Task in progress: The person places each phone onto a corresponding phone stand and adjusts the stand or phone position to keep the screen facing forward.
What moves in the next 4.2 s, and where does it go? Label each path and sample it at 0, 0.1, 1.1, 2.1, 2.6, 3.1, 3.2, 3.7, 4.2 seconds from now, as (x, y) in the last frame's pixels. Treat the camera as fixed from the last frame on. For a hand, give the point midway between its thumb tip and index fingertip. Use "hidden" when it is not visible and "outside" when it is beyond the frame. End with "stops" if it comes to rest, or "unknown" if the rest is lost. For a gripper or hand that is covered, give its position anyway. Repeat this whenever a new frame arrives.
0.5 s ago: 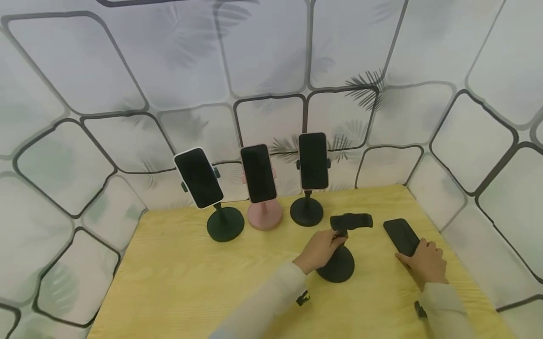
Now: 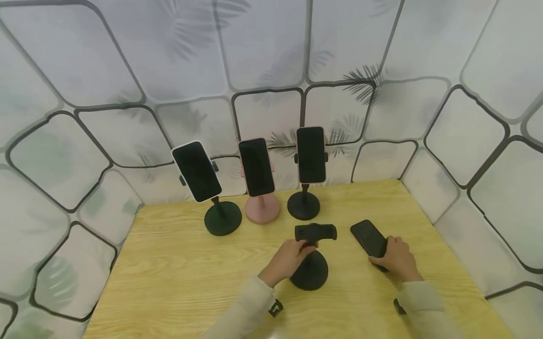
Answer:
black phone stand: (311, 253) (308, 255) (295, 261) (298, 257) (296, 256) stops
black smartphone: (372, 242) (367, 244) (370, 246) (370, 246) (367, 245) (366, 243) (363, 235) (317, 236) (302, 231)
left hand: (317, 248) (313, 249) (305, 246) (305, 248) (303, 251) (302, 251) (302, 251) (303, 248) (286, 231)
right hand: (378, 251) (374, 251) (279, 241) (290, 231) (356, 236) (360, 232) (357, 224) (312, 218) (296, 219)

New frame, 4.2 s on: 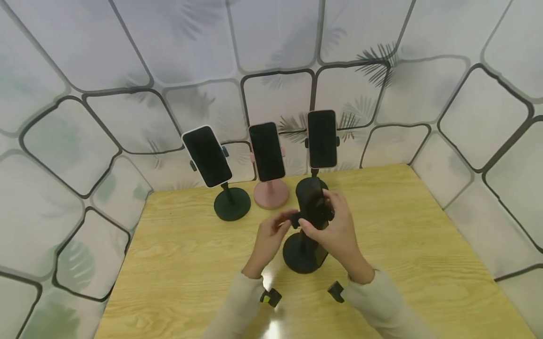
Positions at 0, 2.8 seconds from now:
black phone stand: (305, 240) (356, 206)
black smartphone: (315, 217) (378, 172)
left hand: (297, 217) (275, 224)
right hand: (308, 205) (356, 196)

